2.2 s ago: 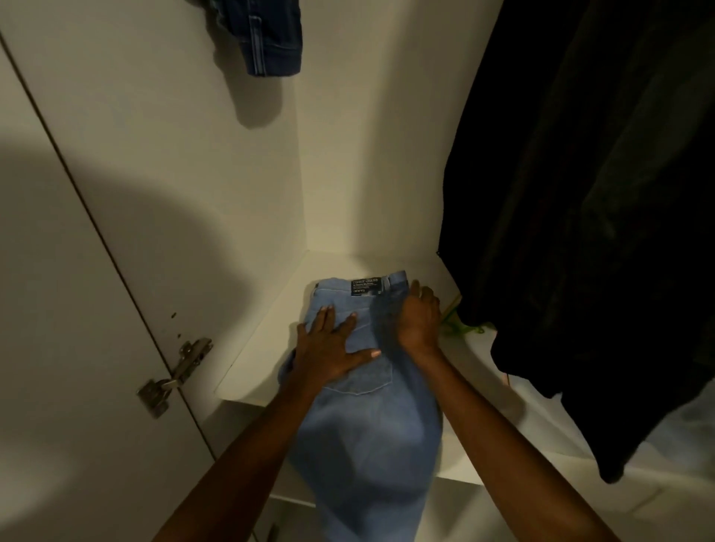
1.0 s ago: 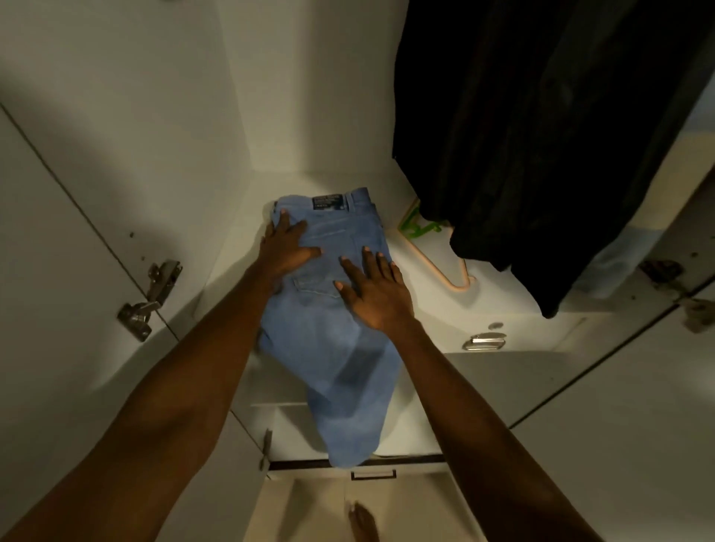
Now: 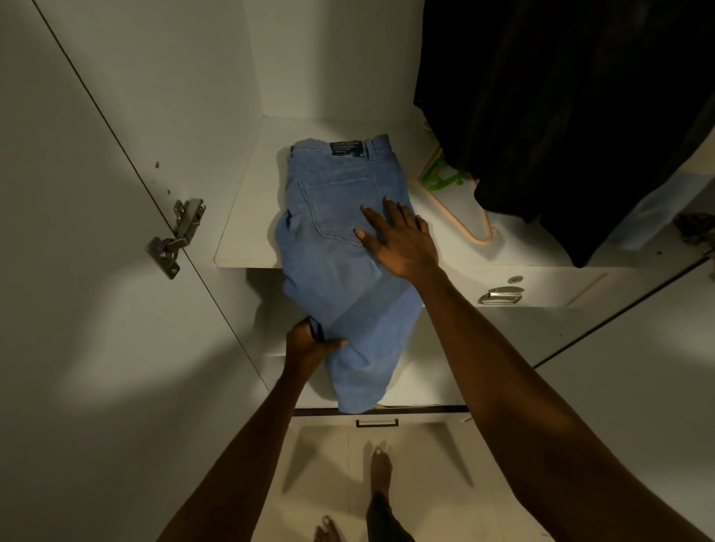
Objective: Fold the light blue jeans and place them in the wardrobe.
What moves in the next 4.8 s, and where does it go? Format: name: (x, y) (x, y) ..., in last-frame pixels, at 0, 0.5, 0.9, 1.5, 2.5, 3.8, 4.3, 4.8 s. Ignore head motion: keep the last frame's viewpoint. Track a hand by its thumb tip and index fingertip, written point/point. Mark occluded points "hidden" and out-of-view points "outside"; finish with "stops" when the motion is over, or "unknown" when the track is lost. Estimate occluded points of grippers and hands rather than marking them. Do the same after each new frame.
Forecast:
light blue jeans: (349, 272) (350, 281) (362, 308) (392, 350) (398, 398) (397, 383) (400, 393) (399, 396)
left hand: (350, 340)/(330, 328) (355, 396)/(344, 391) (357, 437)/(351, 436) (394, 496)/(399, 482) (419, 485)/(404, 459) (386, 488)/(375, 470) (393, 493)/(377, 488) (377, 485)/(372, 472)
right hand: (361, 231)/(369, 206) (362, 232)/(369, 206) (379, 242)/(390, 222) (441, 439)/(431, 440) (440, 529)/(420, 504) (452, 520)/(437, 499) outside/(425, 518) (460, 507)/(441, 493)

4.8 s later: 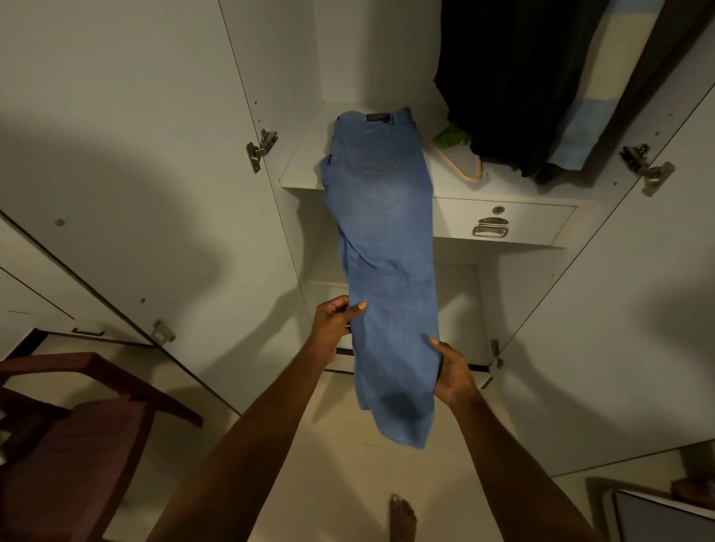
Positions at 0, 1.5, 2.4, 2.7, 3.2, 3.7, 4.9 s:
light blue jeans: (388, 259) (388, 277) (392, 294) (397, 291) (405, 290) (390, 225) (391, 151)
left hand: (365, 306)/(365, 306) (398, 423)/(398, 391) (401, 453)/(397, 433) (411, 463)/(409, 454) (387, 410)/(402, 384) (381, 240)/(388, 242) (369, 76)/(376, 88)
right hand: (425, 341)/(416, 341) (420, 314)/(410, 315) (425, 450)/(416, 438) (434, 450)/(435, 427) (500, 395)/(478, 379) (438, 262)/(448, 247) (414, 47)/(415, 42)

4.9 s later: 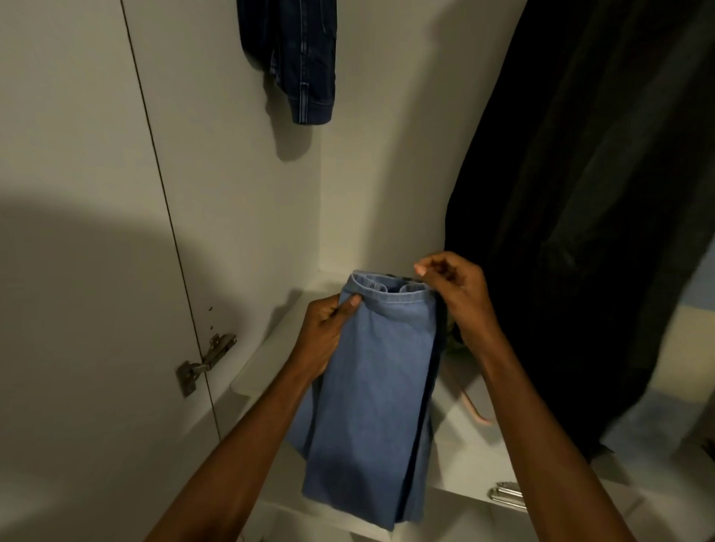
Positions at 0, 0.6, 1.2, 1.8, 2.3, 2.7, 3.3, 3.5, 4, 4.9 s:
light blue jeans: (374, 397) (366, 391) (363, 395) (364, 377) (360, 394) (359, 388) (361, 396) (360, 405) stops
left hand: (356, 299)/(364, 308) (351, 286)/(347, 305) (355, 275)/(363, 285) (345, 252)/(342, 275) (346, 318)/(339, 324) (306, 371)/(303, 369) (309, 442)/(317, 452) (309, 455)/(315, 461) (312, 471)/(320, 462) (319, 452)/(305, 423)
right hand: (412, 279)/(414, 272) (422, 266)/(424, 279) (384, 331)/(379, 338) (410, 281)/(407, 270) (390, 318)/(396, 315) (439, 413)/(430, 397) (417, 478)/(403, 461) (409, 487)/(394, 473) (401, 485)/(398, 476) (411, 464)/(418, 439)

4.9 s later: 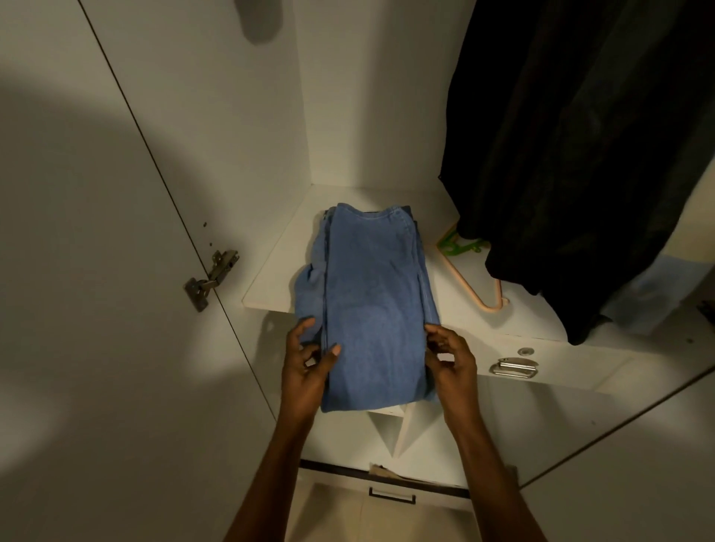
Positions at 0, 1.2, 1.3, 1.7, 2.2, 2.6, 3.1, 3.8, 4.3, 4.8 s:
light blue jeans: (371, 307) (372, 307) (371, 308) (372, 308) (372, 310) (373, 307) (373, 308) (377, 313) (379, 313) (377, 320)
left hand: (337, 348)/(320, 326) (363, 347)/(352, 335) (364, 346)/(350, 335) (363, 345)/(347, 329) (366, 346)/(349, 330) (365, 339)/(345, 332) (355, 348)/(335, 325) (356, 343)/(321, 312) (367, 378)/(325, 341) (341, 426)/(333, 398)
right hand: (423, 351)/(428, 329) (403, 349)/(406, 344) (397, 360)/(401, 348) (396, 355)/(403, 343) (413, 352)/(418, 342) (429, 331)/(421, 343) (436, 337)/(427, 348) (422, 412)/(419, 391) (422, 402)/(423, 389) (430, 422)/(435, 407)

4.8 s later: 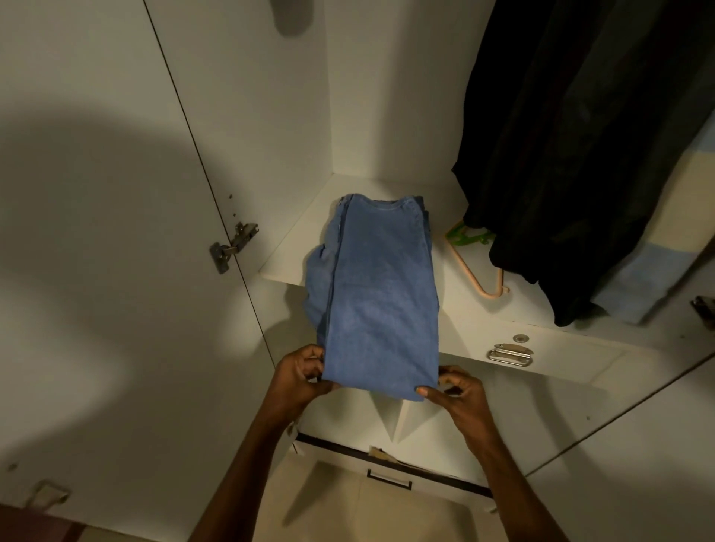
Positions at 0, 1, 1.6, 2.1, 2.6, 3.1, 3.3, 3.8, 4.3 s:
light blue jeans: (379, 295) (342, 285) (381, 232) (377, 225) (364, 218) stops
left hand: (338, 386)/(333, 360) (323, 322)/(317, 298) (348, 189)/(347, 210) (338, 203)/(330, 233) (319, 260)/(313, 249) (324, 275)/(315, 264) (317, 270)/(306, 261) (293, 245)/(302, 228) (359, 202)/(367, 199)
right hand: (420, 391)/(427, 380) (441, 322)/(424, 319) (454, 224)/(448, 211) (442, 223)/(441, 242) (426, 253)/(435, 250) (413, 290)/(434, 276) (423, 294)/(436, 276) (469, 261)/(459, 253) (474, 229)/(475, 222)

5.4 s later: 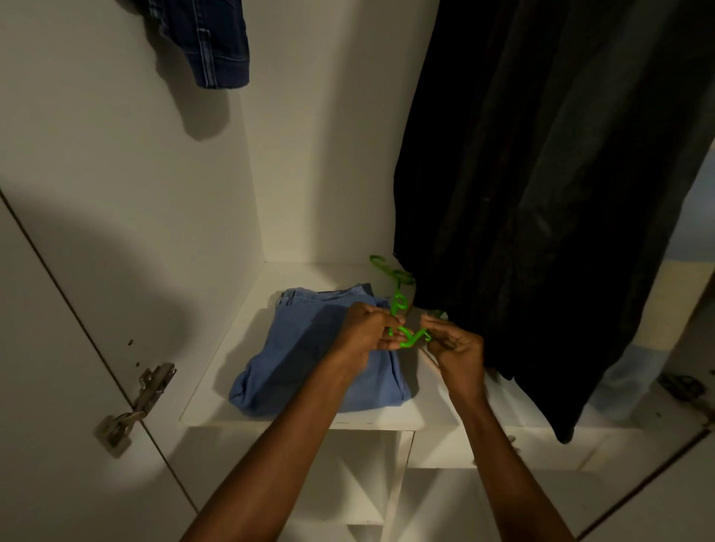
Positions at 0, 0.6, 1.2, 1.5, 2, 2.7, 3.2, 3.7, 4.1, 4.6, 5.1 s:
light blue jeans: (316, 352) (316, 352) (316, 352) (316, 352) (316, 352) (325, 333) (325, 346) (325, 351) (327, 345) (327, 328) (337, 318)
green plastic hanger: (400, 302) (348, 273) (334, 260) (338, 264) (379, 234) (344, 251) (331, 298) (338, 314) (322, 319) (337, 357) (330, 376)
left hand: (397, 324)/(403, 325) (295, 273)/(298, 279) (256, 254)/(260, 249) (262, 250)/(263, 246) (327, 301)/(310, 287) (341, 284)/(304, 285) (273, 287)/(266, 293) (324, 314)/(315, 304) (339, 288)/(324, 287) (351, 277)/(327, 280) (376, 263)/(343, 262)
right hand: (425, 344)/(423, 321) (419, 310)/(413, 295) (378, 271)/(382, 276) (378, 271)/(377, 278) (417, 247)/(410, 258) (387, 281)/(382, 271) (376, 318)/(369, 311) (381, 313)/(367, 316) (363, 312)/(348, 307) (377, 365)/(364, 360) (365, 370)/(351, 364)

